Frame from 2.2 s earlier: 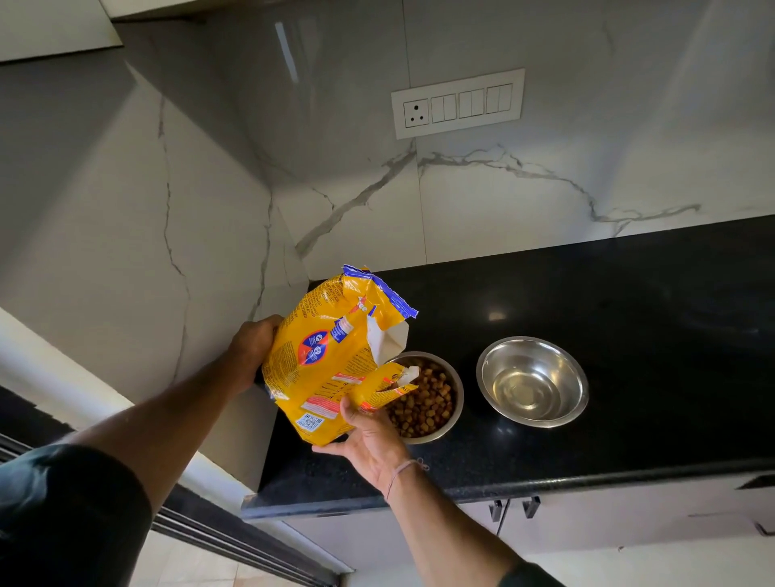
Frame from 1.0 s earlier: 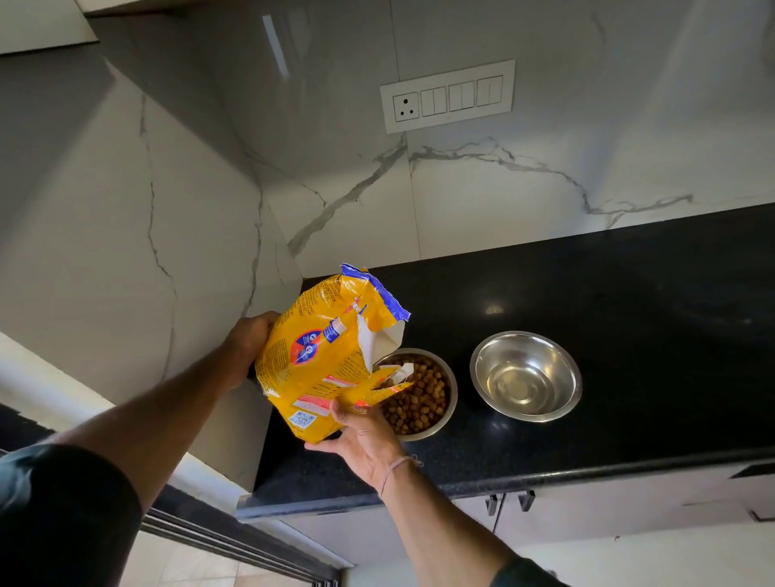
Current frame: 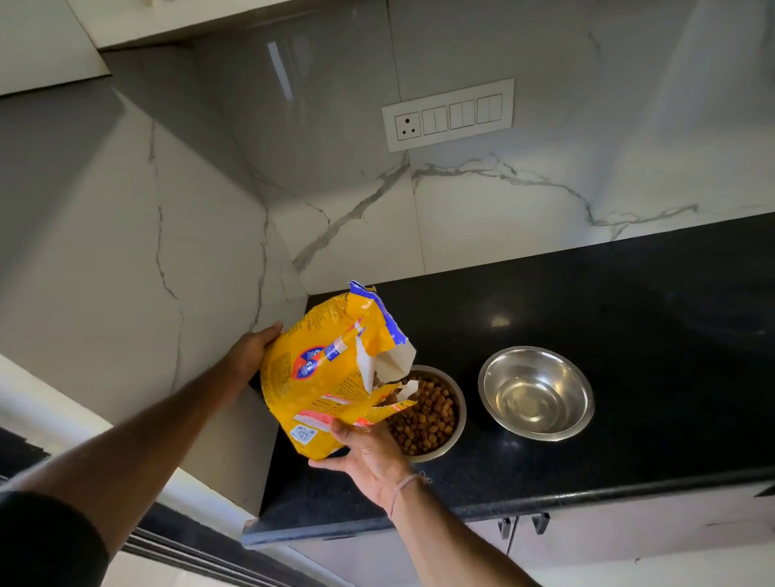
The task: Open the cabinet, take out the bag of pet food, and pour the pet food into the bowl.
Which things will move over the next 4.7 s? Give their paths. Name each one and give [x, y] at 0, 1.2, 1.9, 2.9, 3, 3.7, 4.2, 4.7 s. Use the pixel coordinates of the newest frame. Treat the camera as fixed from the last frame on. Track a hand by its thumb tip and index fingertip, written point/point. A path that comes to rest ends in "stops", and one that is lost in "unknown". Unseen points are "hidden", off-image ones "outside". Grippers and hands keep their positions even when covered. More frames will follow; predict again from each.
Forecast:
right hand: [326, 423]/[332, 389] [334, 421]/[332, 389] [329, 415]/[326, 388] [344, 404]/[330, 391] [344, 404]/[330, 392] [327, 422]/[331, 392] [323, 427]/[331, 394] [329, 421]/[334, 396]

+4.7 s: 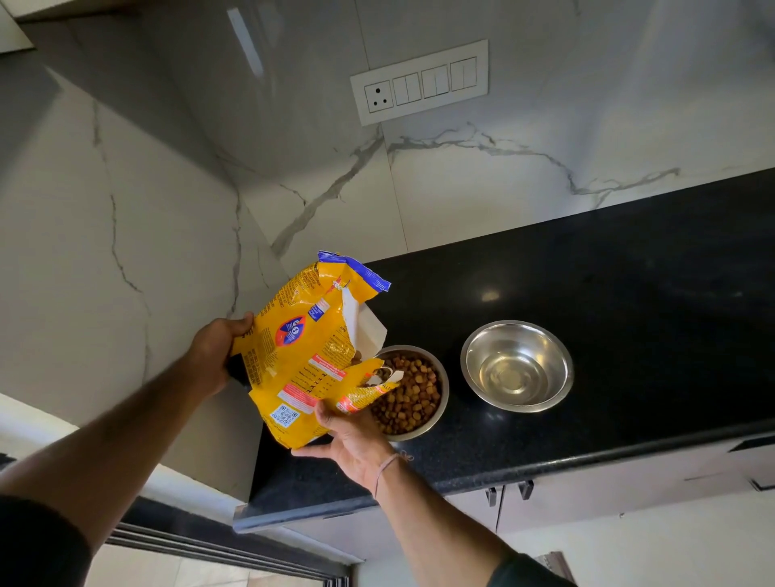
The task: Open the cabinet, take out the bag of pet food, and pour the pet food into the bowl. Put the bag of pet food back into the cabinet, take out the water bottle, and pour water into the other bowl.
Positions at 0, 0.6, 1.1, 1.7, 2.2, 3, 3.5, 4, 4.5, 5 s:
yellow pet food bag: [310, 347] [311, 345] [311, 343] [312, 342] [313, 344] [310, 344] [306, 344] [296, 320] [281, 224] outside
left hand: [252, 315]/[265, 327] [253, 313]/[266, 327] [251, 311]/[261, 325] [253, 309]/[261, 325] [252, 309]/[263, 325] [250, 311]/[259, 326] [247, 312]/[256, 327] [225, 314]/[259, 313] [228, 256]/[245, 235] outside
right hand: [310, 407]/[314, 381] [324, 386]/[316, 376] [327, 381]/[314, 373] [336, 380]/[318, 374] [314, 402]/[315, 376] [305, 412]/[312, 379] [301, 414]/[309, 380] [317, 390]/[326, 359] [327, 260]/[342, 219] outside

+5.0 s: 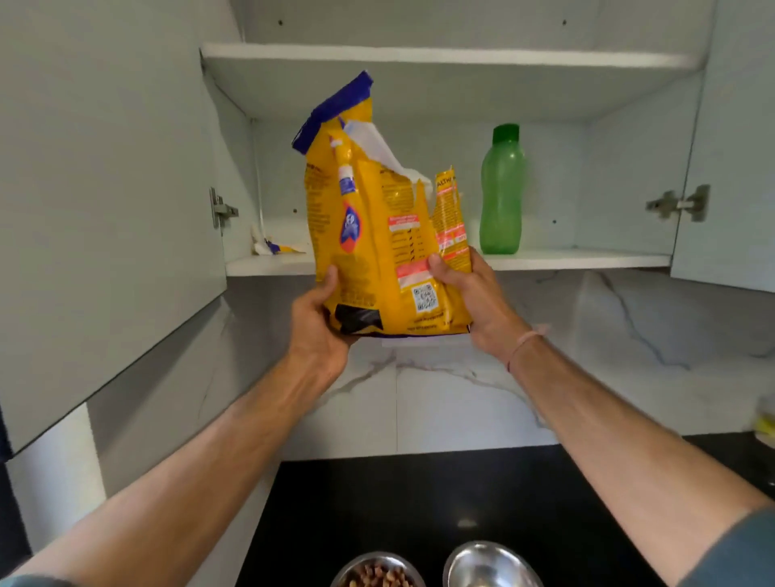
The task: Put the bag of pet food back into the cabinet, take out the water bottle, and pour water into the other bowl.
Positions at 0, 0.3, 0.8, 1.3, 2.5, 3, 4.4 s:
yellow pet food bag: [381, 224] [404, 177] [427, 186] [420, 201] [408, 210] [404, 231] [404, 231]
green water bottle: [503, 196] [503, 196] [503, 196] [503, 196] [503, 196] [503, 196] [578, 505]
green bottle cap: [506, 133] [506, 133] [506, 133] [506, 133] [506, 133] [507, 133] [586, 439]
left hand: [338, 267]/[358, 262] [398, 205]/[357, 215] [417, 209]/[395, 206] [448, 210]/[434, 212] [389, 240]/[371, 227] [398, 245]/[374, 230] [592, 475]/[575, 444]
right hand: [425, 262]/[431, 250] [442, 202]/[445, 201] [446, 194]/[460, 196] [412, 229]/[436, 208] [441, 217]/[454, 206] [482, 205]/[515, 193] [563, 517]/[577, 472]

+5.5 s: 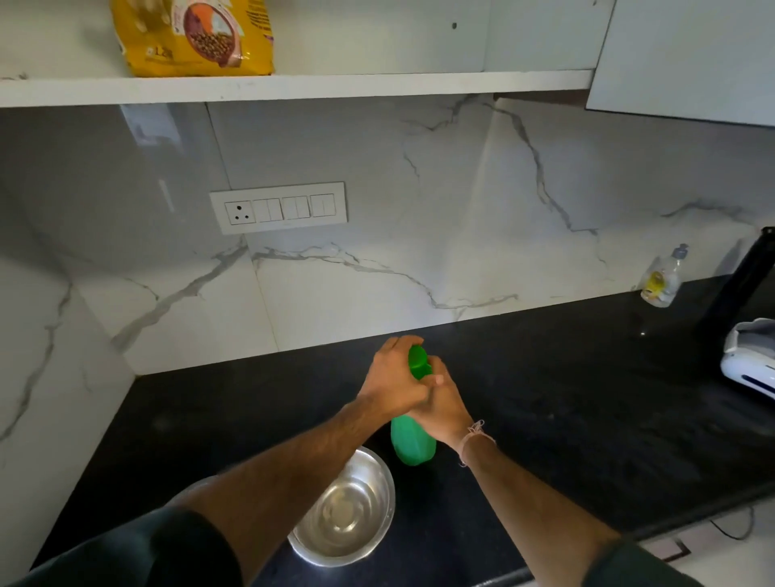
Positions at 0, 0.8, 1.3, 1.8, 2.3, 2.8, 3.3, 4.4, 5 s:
green water bottle: [413, 424] [377, 400] stops
green bottle cap: [418, 358] [380, 348] [380, 347] [380, 347] [381, 340] [381, 343] [383, 339] stops
left hand: [434, 378]/[421, 339] [366, 359]/[391, 332] unknown
right hand: [390, 405]/[405, 368] [353, 389]/[372, 346] [354, 388]/[374, 350] stops

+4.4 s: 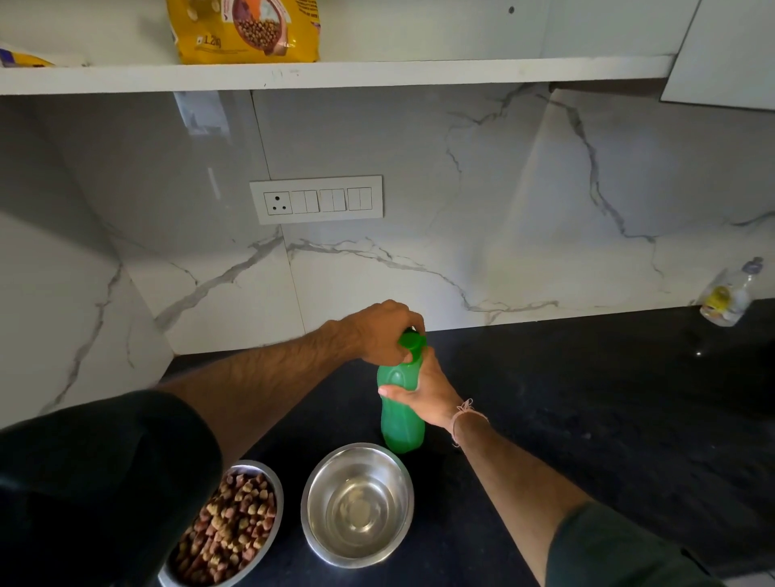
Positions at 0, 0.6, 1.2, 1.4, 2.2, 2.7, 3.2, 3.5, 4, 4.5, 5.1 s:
green water bottle: [401, 403] [401, 401] [401, 398] [400, 394] [401, 391] [402, 394] [430, 450] [428, 513] [432, 554] [444, 558] [451, 560]
green bottle cap: [413, 341] [411, 339] [392, 318] [368, 329] [336, 415] stops
left hand: [409, 353]/[417, 331] [419, 352]/[413, 329] [400, 288]/[385, 312] [371, 314]/[369, 330] [344, 434]/[338, 425] [384, 411]/[365, 385] [457, 438]/[410, 408] [430, 473]/[405, 460] [406, 509]/[387, 496] [408, 531]/[402, 516] [407, 525]/[399, 514]
right hand: [379, 390]/[404, 354] [380, 390]/[405, 355] [380, 390]/[406, 356] [379, 390]/[405, 356] [379, 389]/[407, 352] [381, 404]/[410, 355] [404, 451]/[433, 398] [395, 539]/[438, 431] [410, 576]/[432, 469] [430, 586]/[423, 469] outside/[425, 471]

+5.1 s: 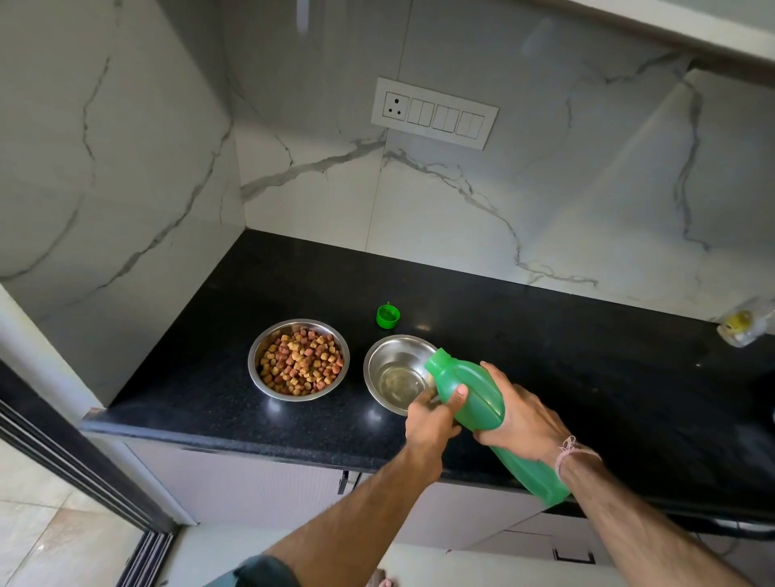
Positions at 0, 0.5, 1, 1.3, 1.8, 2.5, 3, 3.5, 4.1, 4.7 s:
green water bottle: [493, 422] [499, 427] [499, 427] [499, 427] [498, 426] [503, 426] [505, 426] [506, 425] stops
right hand: [474, 439]/[484, 359] [480, 442]/[492, 362] [483, 446]/[488, 362] [484, 444]/[486, 359] [482, 445]/[482, 359] [487, 448]/[483, 357] [489, 448]/[484, 357] [492, 448]/[484, 357] stops

